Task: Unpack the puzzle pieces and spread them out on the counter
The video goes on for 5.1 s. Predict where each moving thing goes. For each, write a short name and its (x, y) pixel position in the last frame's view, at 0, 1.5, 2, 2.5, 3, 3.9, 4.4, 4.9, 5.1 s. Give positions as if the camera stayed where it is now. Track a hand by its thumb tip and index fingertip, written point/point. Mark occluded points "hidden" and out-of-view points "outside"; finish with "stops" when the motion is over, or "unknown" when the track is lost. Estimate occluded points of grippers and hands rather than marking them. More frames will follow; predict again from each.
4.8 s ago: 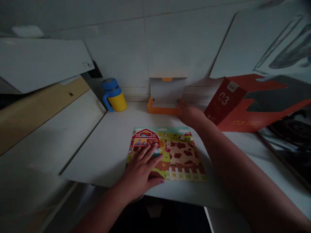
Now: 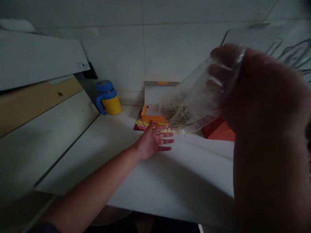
clear plastic bag: (199, 97) (150, 125) (153, 133) (164, 134) (168, 129) (142, 102) (170, 106) (197, 100) (188, 109)
stack of puzzle pieces: (177, 115) (152, 128) (155, 134) (159, 133) (164, 123) (188, 119) (173, 127) (192, 119) (193, 121)
left hand: (153, 120)/(170, 127) (143, 116)/(158, 120) (147, 117)/(162, 122) (149, 119)/(164, 124) (156, 124)/(161, 130) (136, 112)/(134, 116) (152, 120)/(152, 121) stops
right hand: (251, 58)/(218, 51) (179, 121)/(181, 128) (158, 132)/(151, 134) (147, 138)/(138, 130) (157, 130)/(153, 123) (181, 132)/(175, 99) (170, 140)/(164, 119) (190, 125)/(193, 107) (189, 129)/(188, 107)

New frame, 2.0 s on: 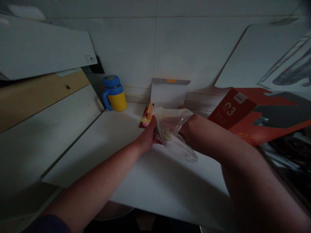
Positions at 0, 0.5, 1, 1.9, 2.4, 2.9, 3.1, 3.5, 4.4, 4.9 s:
clear plastic bag: (173, 131) (181, 133) (189, 129) (153, 99) (186, 104) (212, 99) (205, 110) stops
stack of puzzle pieces: (163, 133) (166, 132) (173, 122) (202, 119) (182, 127) (200, 119) (201, 121) (173, 123) (180, 138) (178, 144)
left hand: (154, 114)/(169, 121) (157, 117)/(171, 123) (164, 122)/(167, 129) (143, 109)/(141, 113) (161, 118)/(160, 119) (159, 117)/(156, 120) (160, 117)/(157, 120) (159, 118)/(166, 120) (178, 145)/(175, 127) (183, 162)/(184, 131)
right hand: (168, 131)/(160, 132) (154, 136)/(145, 127) (166, 128)/(161, 121) (194, 132)/(188, 97) (179, 140)/(173, 118) (198, 125)/(202, 107) (197, 129)/(197, 107) (169, 133)/(165, 114) (175, 141)/(178, 131) (178, 138)/(174, 136)

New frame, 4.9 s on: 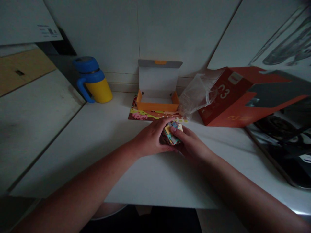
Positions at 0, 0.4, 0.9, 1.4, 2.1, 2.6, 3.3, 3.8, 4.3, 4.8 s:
stack of puzzle pieces: (172, 133) (171, 135) (171, 136) (171, 137) (172, 138) (170, 139) (171, 138) (171, 138) (170, 139) (171, 140)
yellow and grey puzzle piece: hidden hidden hidden hidden (172, 130) (161, 121) (156, 121) (148, 129) (149, 132) (150, 135)
teal puzzle piece with red and yellow stripes: hidden hidden hidden hidden hidden hidden hidden hidden (162, 138) (132, 136)
left hand: (178, 152)/(178, 119) (178, 149)/(178, 125) (175, 150)/(179, 127) (173, 148)/(171, 126) (172, 141)/(170, 125) (159, 113)/(156, 114) (154, 114)/(152, 115) (151, 124)/(147, 125) (166, 127)/(164, 126) (139, 132)/(134, 128)
right hand: (171, 127)/(167, 126) (169, 129)/(169, 130) (167, 132)/(173, 138) (176, 144)/(172, 124) (174, 145)/(174, 126) (171, 143)/(170, 127) (174, 142)/(177, 127) (174, 142)/(180, 128) (169, 149)/(174, 132) (173, 144)/(171, 129)

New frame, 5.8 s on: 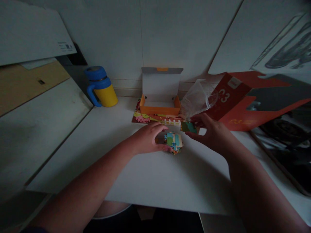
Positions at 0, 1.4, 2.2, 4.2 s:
green puzzle piece with cream edge: (189, 127) (225, 152) stops
blue and cream puzzle piece: hidden (172, 136) (136, 102) (148, 122)
left hand: (171, 152)/(170, 131) (171, 145)/(168, 132) (138, 108)/(129, 103) (148, 126)/(146, 123)
right hand: (187, 133)/(191, 122) (178, 145)/(176, 133) (206, 132)/(209, 131) unknown

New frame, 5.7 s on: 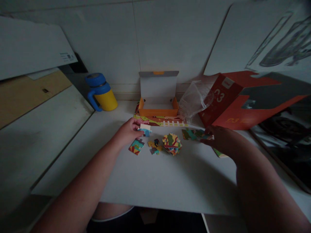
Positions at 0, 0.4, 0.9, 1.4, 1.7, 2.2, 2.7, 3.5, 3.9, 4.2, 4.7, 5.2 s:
stack of puzzle pieces: (171, 144) (171, 144) (171, 144) (172, 143) (173, 142) (171, 141) (168, 137) (172, 145) stops
light blue puzzle piece with yellow edge: hidden hidden hidden hidden hidden hidden hidden (165, 131) (201, 168) (194, 174) stops
yellow and red puzzle piece with green patch: hidden hidden hidden hidden hidden hidden (165, 135) (177, 128) (207, 153) (198, 158) (220, 175) (226, 181)
blue and orange puzzle piece: hidden hidden hidden hidden hidden hidden hidden (154, 131) (150, 126) (149, 127) (147, 124) (161, 170)
left hand: (145, 133)/(141, 125) (145, 134)/(141, 130) (148, 133)/(146, 131) (151, 134)/(150, 136) (151, 134)/(150, 134) (165, 133)/(168, 138) (165, 136)/(167, 133) (163, 136)/(160, 127) (155, 127)/(153, 122) (156, 129)/(152, 123) (154, 127)/(149, 120) (167, 180)/(163, 157)
right hand: (203, 140)/(205, 136) (205, 141)/(206, 136) (181, 142)/(181, 129) (168, 152)/(164, 135) (169, 151)/(167, 134) (160, 153)/(161, 130) (162, 144)/(165, 126) (172, 133)/(173, 133) (204, 157)/(202, 153) (199, 164)/(198, 160) (221, 174)/(225, 171) (171, 190)/(177, 169)

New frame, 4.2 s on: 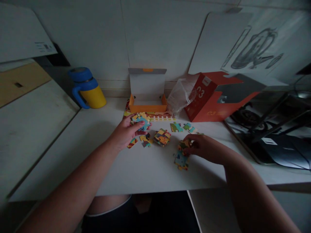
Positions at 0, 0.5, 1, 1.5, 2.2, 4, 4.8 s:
yellow and red puzzle piece with green patch: (185, 146) (202, 159) (206, 162) (206, 162) (206, 162) (206, 162) hidden
blue and orange puzzle piece: (141, 122) (138, 119) (153, 161) (133, 164) (110, 140) (112, 139) (112, 139)
olive green puzzle piece: hidden hidden hidden (121, 171) (99, 150) (114, 158) (114, 158)
left hand: (147, 123)/(143, 118) (146, 121)/(140, 115) (159, 166)/(154, 148) (112, 182)/(114, 169) (85, 163)/(86, 155) (96, 131)/(90, 125) (97, 128)/(94, 127)
right hand: (185, 151)/(184, 148) (203, 158)/(206, 156) (162, 173)/(167, 157) (130, 169)/(137, 166) (104, 131)/(106, 131) unknown

